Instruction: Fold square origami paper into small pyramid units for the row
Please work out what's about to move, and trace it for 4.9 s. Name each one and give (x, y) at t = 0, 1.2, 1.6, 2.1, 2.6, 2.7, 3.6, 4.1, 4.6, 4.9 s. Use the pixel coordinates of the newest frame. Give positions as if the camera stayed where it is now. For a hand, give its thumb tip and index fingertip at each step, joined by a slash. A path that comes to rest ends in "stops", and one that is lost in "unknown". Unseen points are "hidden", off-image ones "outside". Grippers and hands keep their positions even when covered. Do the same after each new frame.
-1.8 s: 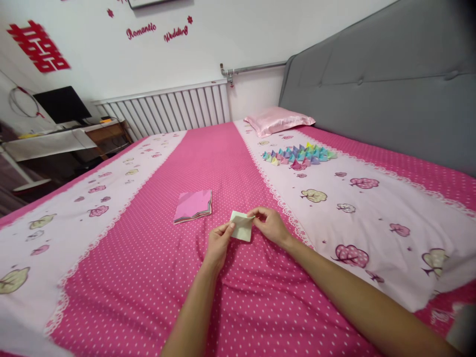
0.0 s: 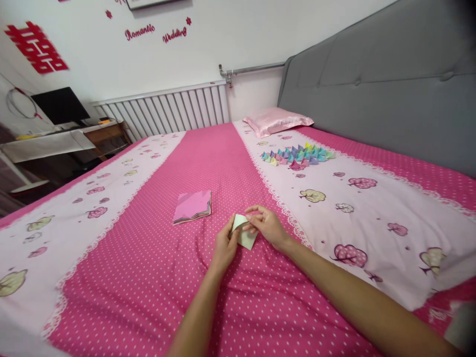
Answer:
pale green origami paper: (245, 231) (232, 223) (231, 223) (233, 221) (235, 219) (236, 219) (245, 224) (250, 229) (243, 230) (236, 225)
left hand: (241, 229)/(239, 218) (222, 221)/(227, 216) (221, 221)/(226, 216) (234, 226)/(235, 218) (242, 230)/(243, 225) (242, 229)/(244, 226) (237, 226)/(240, 229) (241, 228)/(244, 233) (236, 225)/(240, 230) (229, 221)/(234, 225)
right hand: (246, 216)/(245, 213) (247, 225)/(239, 222) (249, 223)/(242, 221) (245, 222)/(249, 225) (246, 222)/(248, 212) (245, 223)/(245, 215) (244, 223)/(247, 228) (247, 219)/(245, 223) (259, 202)/(253, 208) (250, 214)/(245, 212)

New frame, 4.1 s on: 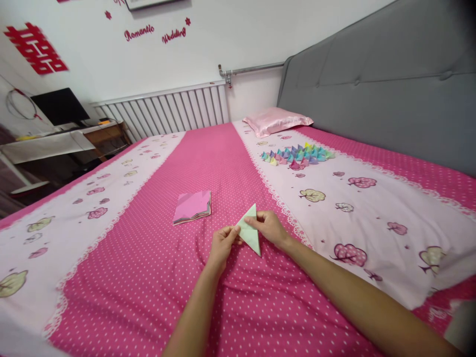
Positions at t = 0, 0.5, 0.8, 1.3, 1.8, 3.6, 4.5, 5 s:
pale green origami paper: (250, 229) (243, 230) (236, 225) (240, 229) (242, 230) (248, 235) stops
left hand: (241, 227)/(244, 233) (236, 224)/(240, 230) (229, 221)/(234, 225) (233, 223)/(238, 227) (234, 223)/(239, 229) (247, 234)/(248, 225) (236, 238)/(245, 231) (246, 248)/(253, 241)
right hand: (246, 219)/(245, 223) (259, 202)/(253, 208) (249, 213)/(245, 212) (249, 213)/(245, 216) (248, 216)/(244, 214) (248, 229)/(242, 222) (252, 228)/(247, 229) (255, 243)/(249, 240)

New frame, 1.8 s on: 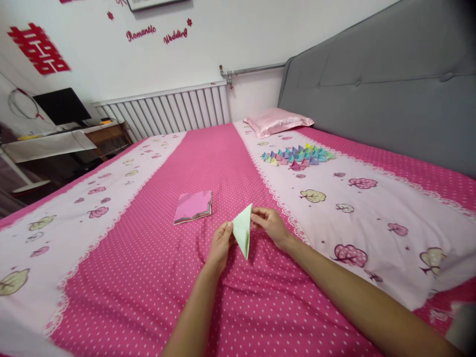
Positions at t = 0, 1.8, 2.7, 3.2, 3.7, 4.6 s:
pale green origami paper: (242, 230) (248, 235) (248, 237) (251, 237) (251, 240) (252, 242)
left hand: (235, 223)/(239, 229) (248, 234)/(248, 225) (237, 238)/(246, 231) (246, 248)/(254, 241) (250, 246)/(247, 228) (256, 253)/(252, 231)
right hand: (249, 216)/(245, 214) (249, 229)/(243, 222) (252, 228)/(247, 229) (255, 243)/(249, 240) (251, 246)/(244, 229) (256, 255)/(247, 228)

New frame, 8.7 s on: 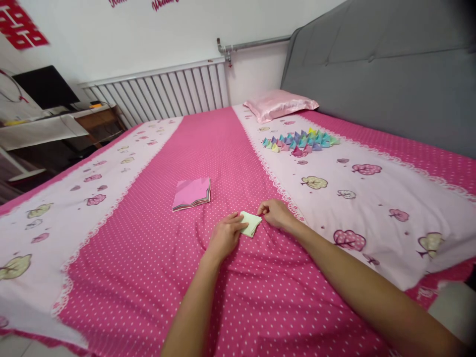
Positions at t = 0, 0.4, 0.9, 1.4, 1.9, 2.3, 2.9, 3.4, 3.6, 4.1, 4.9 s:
pale green origami paper: (250, 223) (250, 224) (249, 224) (249, 224) (250, 225) (243, 213) (241, 214) (242, 215) (243, 216) (243, 213) (247, 213)
left hand: (239, 228)/(250, 224) (239, 227)/(247, 222) (234, 223)/(237, 215) (236, 222)/(241, 218) (239, 236)/(250, 217) (242, 223)/(246, 218) (243, 220)/(241, 216) (244, 222)/(245, 221) (243, 220)/(244, 221) (240, 218)/(242, 215) (243, 220)/(246, 217)
right hand: (267, 216)/(258, 215) (265, 221)/(251, 215) (265, 223)/(250, 217) (265, 226)/(252, 219) (259, 223)/(243, 218) (251, 212)/(249, 216) (247, 219)/(240, 200) (246, 218)/(242, 214) (246, 217)/(242, 214) (252, 215)/(244, 216) (244, 217)/(250, 213)

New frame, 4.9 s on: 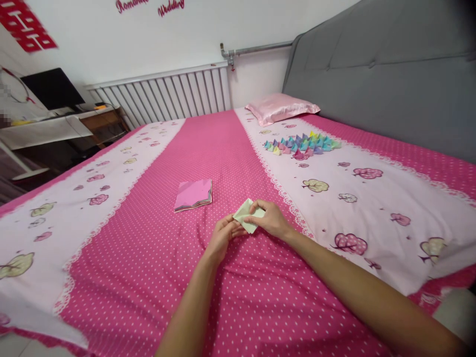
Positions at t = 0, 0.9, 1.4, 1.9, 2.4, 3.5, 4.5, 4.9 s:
pale green origami paper: (248, 215) (241, 214) (239, 215) (239, 218) (239, 222) (240, 213) (239, 221) (238, 220)
left hand: (244, 222)/(247, 219) (232, 212)/(239, 217) (243, 222)/(241, 217) (243, 225)/(242, 218) (237, 222)/(236, 218) (240, 218)/(242, 222) (244, 225)/(243, 217) (246, 224)/(242, 211)
right hand: (245, 219)/(251, 215) (250, 213)/(247, 204) (250, 213)/(246, 201) (250, 217)/(244, 205) (248, 217)/(246, 216) (248, 215)/(243, 208) (249, 215)/(246, 214) (248, 216)/(246, 215)

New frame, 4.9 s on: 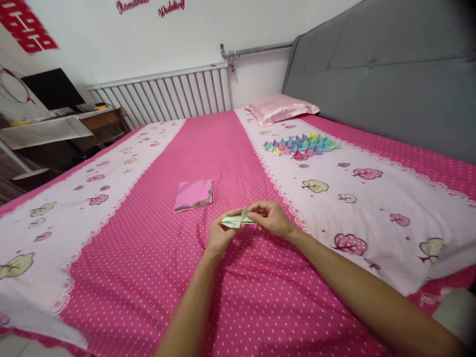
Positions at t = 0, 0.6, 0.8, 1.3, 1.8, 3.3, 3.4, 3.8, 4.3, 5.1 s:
left hand: (246, 225)/(242, 211) (245, 223)/(240, 209) (241, 219)/(236, 206) (242, 219)/(241, 216) (244, 222)/(242, 220) (243, 226)/(240, 230) (243, 227)/(240, 231) (244, 224)/(237, 211) (238, 217)/(241, 213) (242, 219)/(243, 217)

